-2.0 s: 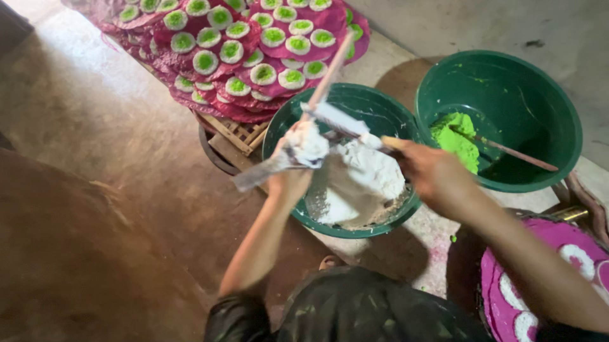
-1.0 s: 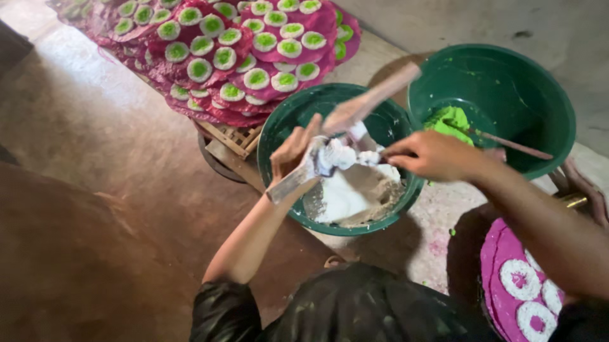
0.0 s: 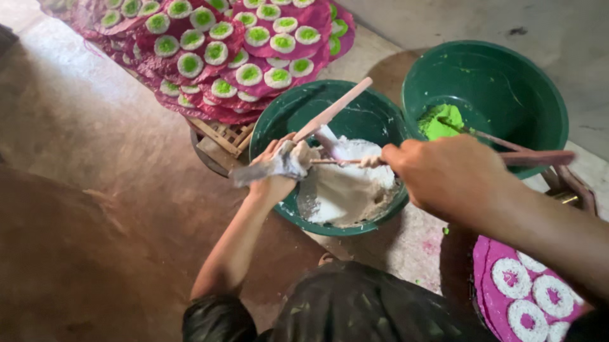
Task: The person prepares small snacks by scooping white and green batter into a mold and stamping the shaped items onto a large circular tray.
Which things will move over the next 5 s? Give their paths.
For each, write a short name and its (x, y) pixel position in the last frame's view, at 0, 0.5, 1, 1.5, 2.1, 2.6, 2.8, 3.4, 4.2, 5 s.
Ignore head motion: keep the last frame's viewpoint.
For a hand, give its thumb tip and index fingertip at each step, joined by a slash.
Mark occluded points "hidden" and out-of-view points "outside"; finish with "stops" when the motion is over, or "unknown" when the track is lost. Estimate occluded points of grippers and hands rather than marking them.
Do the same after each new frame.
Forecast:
wooden press with brass nozzle, white-stained: (290, 158) (277, 148) (291, 133) (279, 129) (285, 138) (342, 148) (416, 191) (541, 305) outside outside
wooden spatula, white-stained: (419, 161) (408, 158) (365, 160) (387, 132) (374, 134) (315, 194) stops
left hand: (310, 158)/(310, 143) (301, 144)/(295, 126) (307, 139)/(289, 112) (283, 155)/(286, 130) (287, 166)/(289, 147) (336, 191)/(357, 161) (386, 224)/(404, 189) (522, 339)/(546, 309) (444, 238)/(442, 222) (440, 252)/(434, 238)
right hand: (412, 170)/(401, 164) (392, 166)/(385, 153) (365, 167)/(355, 161) (389, 147)/(379, 143) (384, 148)/(376, 135) (415, 137)/(412, 95) (475, 155)/(458, 125) outside outside outside

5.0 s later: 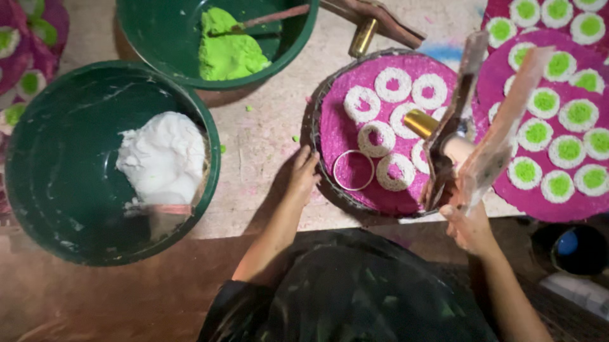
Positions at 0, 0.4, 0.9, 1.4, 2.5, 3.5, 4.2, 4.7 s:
wooden press with brass nozzle, white-stained: (462, 150) (371, 179) (349, 155) (359, 144) (467, 164) (289, 162) (269, 146) (258, 162)
small thin ring mold: (353, 170) (353, 170) (353, 170) (353, 170) (352, 169) (265, 181) (253, 188) (253, 188)
left hand: (316, 152)/(309, 140) (286, 113)/(340, 88) (274, 108)/(287, 110) (290, 101)/(303, 103) (354, 191)/(340, 140) (273, 196)/(240, 169) (329, 200)/(329, 187) (337, 184)/(333, 185)
right hand: (445, 208)/(451, 186) (427, 189)/(401, 221) (389, 167)/(396, 176) (393, 160)/(407, 178) (524, 203)/(466, 191) (301, 209)/(312, 188) (293, 203)/(292, 188) (331, 230)/(323, 209)

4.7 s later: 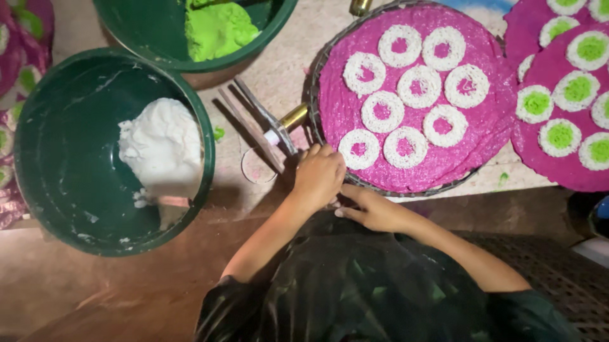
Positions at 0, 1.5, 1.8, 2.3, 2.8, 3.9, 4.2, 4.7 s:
wooden press with brass nozzle, green-stained: (363, 6) (299, 130) (249, 283) (118, 318) (84, 161) (74, 43) outside outside
wooden spatula, green-stained: hidden (228, 6) (228, 6) (228, 6) (228, 6) (228, 6) (238, 3) outside
left hand: (342, 166)/(338, 168) (325, 158)/(307, 116) (304, 283)/(312, 259) (128, 276)/(142, 255) (170, 187)/(182, 170) (122, 55)/(84, 21) outside outside
right hand: (337, 215)/(328, 193) (378, 132)/(378, 103) (322, 258)/(305, 211) outside/(215, 303) (114, 122)/(56, 76) (109, 54)/(63, 58) (221, 3)/outside outside

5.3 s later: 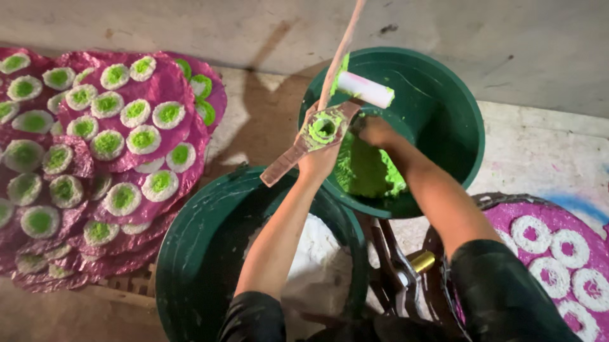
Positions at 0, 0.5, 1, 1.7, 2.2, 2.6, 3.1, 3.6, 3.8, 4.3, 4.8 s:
wooden press with brass nozzle, green-stained: (324, 123) (323, 126) (327, 127) (331, 126) (331, 120) (346, 144) (363, 174) (354, 159) (358, 160) (362, 170) (366, 167)
wooden spatula, green-stained: (366, 128) (377, 157) (398, 161) (406, 159) (379, 201) (428, 184) (438, 182) (472, 188) (473, 179) (446, 182) (464, 176)
left hand: (345, 126)/(327, 103) (345, 125)/(325, 101) (348, 129)/(328, 106) (350, 129)/(333, 107) (350, 125)/(331, 103) (361, 149)/(353, 119) (378, 183)/(380, 165) (367, 177)/(364, 158) (368, 186)/(366, 155) (382, 186)/(377, 155) (383, 177)/(388, 153)
right hand: (354, 133)/(351, 128) (357, 156)/(360, 152) (338, 170)/(345, 171) (381, 159)/(382, 160) (387, 210)/(385, 208) (443, 198)/(426, 201) (397, 201)/(397, 195) (449, 193)/(444, 185) (468, 188)/(463, 182) (405, 195)/(400, 184) (424, 192)/(421, 189)

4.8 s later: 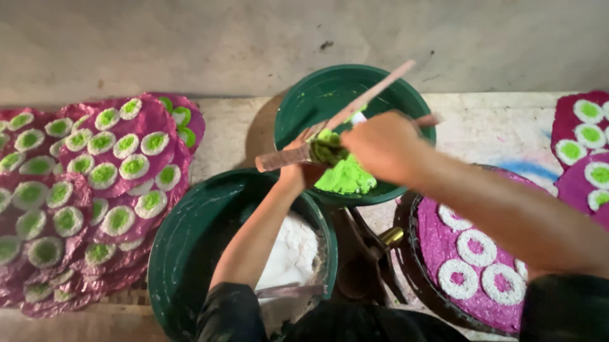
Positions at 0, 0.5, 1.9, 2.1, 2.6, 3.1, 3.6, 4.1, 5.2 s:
wooden press with brass nozzle, green-stained: (324, 148) (307, 139) (311, 118) (297, 103) (394, 179) (431, 329) (548, 280) (505, 282) (525, 247)
wooden spatula, green-stained: (390, 131) (375, 117) (349, 140) (343, 149) (326, 162) (310, 175) stops
left hand: (339, 154)/(340, 133) (317, 149)/(305, 117) (320, 127)/(310, 102) (299, 117)/(282, 96) (378, 215)/(390, 194) (432, 321)/(427, 293) (528, 334)/(553, 240) (426, 229)/(442, 236) (456, 196)/(470, 202)
right hand: (363, 150)/(361, 150) (366, 124)/(369, 122) (353, 148)/(345, 132) (352, 161)/(348, 152) (489, 127)/(440, 112) outside outside/(549, 302) (562, 301)/(560, 339) (565, 263)/(566, 295)

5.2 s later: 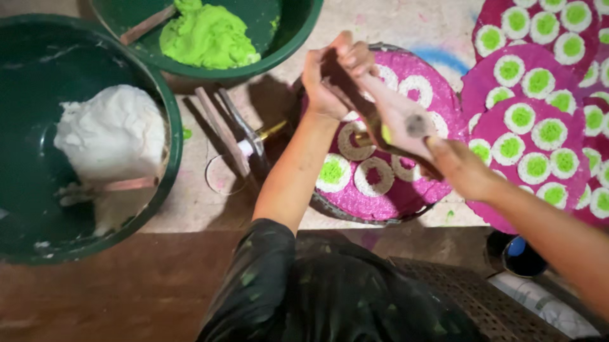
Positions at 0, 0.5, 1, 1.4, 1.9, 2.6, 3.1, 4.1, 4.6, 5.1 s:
wooden press with brass nozzle, green-stained: (395, 119) (387, 115) (404, 101) (466, 139) (510, 163) (527, 158) (492, 137) (372, 64) (406, 48) (397, 52)
left hand: (322, 48)/(338, 57) (323, 34)/(341, 46) (344, 126)/(344, 98) (357, 160)/(354, 151) (374, 169)/(368, 168) (368, 169)/(376, 155) (382, 132)/(378, 95) (290, 9)/(305, 24) outside outside/(343, 7)
right hand: (432, 137)/(427, 170) (426, 132)/(420, 164) (441, 136)/(420, 151) (494, 192)/(439, 169) (531, 223)/(473, 191) (558, 212)/(504, 185) (525, 181)/(470, 168) (401, 74)/(408, 109) (449, 55)/(437, 92) (428, 58)/(430, 94)

